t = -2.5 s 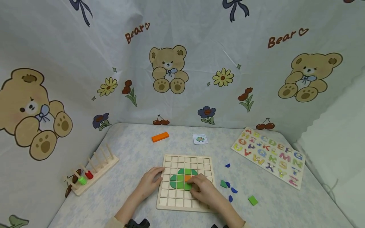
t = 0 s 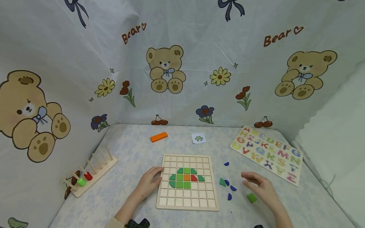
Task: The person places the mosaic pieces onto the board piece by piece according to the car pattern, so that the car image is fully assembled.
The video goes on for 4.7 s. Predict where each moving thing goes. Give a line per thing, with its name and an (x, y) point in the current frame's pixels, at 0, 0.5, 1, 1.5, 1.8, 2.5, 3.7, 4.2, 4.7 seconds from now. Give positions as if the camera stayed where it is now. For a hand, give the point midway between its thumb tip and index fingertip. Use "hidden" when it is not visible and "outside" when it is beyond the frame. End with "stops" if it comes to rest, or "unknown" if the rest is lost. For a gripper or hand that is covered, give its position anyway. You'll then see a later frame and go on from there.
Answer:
light green square mosaic tile: (252, 198) (252, 198) (251, 197) (251, 197) (251, 198) (248, 191) (250, 187) (250, 187) (252, 178)
right hand: (245, 178) (257, 188) (252, 192) (250, 195) (254, 197) (250, 191) (254, 188) (255, 188) (256, 179)

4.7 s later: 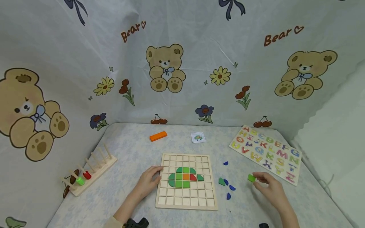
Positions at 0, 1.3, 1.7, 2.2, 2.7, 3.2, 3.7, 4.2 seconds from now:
light green square mosaic tile: (252, 178) (209, 170) (201, 171) (200, 175) (200, 179) (196, 183) stops
right hand: (255, 178) (213, 171) (204, 172) (203, 176) (203, 180) (199, 183) stops

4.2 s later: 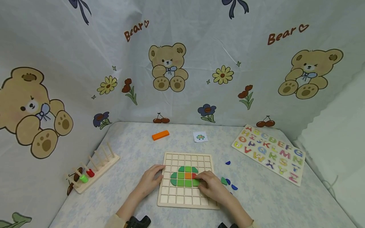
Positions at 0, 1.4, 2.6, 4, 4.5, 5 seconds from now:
right hand: (198, 183) (196, 184) (223, 182) (225, 181) (220, 179) (220, 176)

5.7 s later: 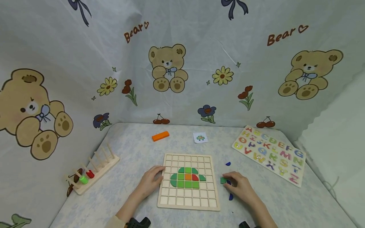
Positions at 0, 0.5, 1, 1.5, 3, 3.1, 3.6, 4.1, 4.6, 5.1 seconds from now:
dark green quarter-circle mosaic tile: (223, 181) (222, 180) (222, 180) (221, 180) (216, 175) (214, 175) (207, 176) (204, 180) (203, 184) (203, 184)
right hand: (225, 182) (222, 181) (222, 181) (221, 180) (216, 176) (215, 176) (207, 176) (204, 180) (202, 185) (202, 185)

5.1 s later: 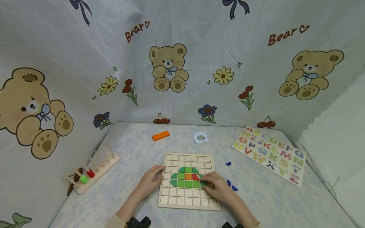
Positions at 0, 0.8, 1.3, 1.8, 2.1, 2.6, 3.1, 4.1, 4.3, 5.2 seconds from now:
blue semicircle mosaic tile: (229, 163) (229, 163) (229, 163) (229, 163) (229, 163) (229, 163) (228, 164) (223, 168) stops
right hand: (203, 185) (203, 185) (203, 183) (222, 168) (232, 161) (233, 161) (233, 163) (228, 166) (227, 167) (225, 171)

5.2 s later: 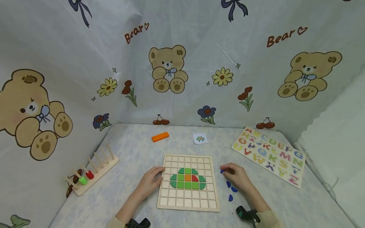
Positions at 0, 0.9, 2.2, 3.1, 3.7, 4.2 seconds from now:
blue semicircle mosaic tile: (222, 171) (213, 170) (179, 192) stops
right hand: (224, 172) (216, 169) (180, 192) (179, 193) (179, 192) (180, 189)

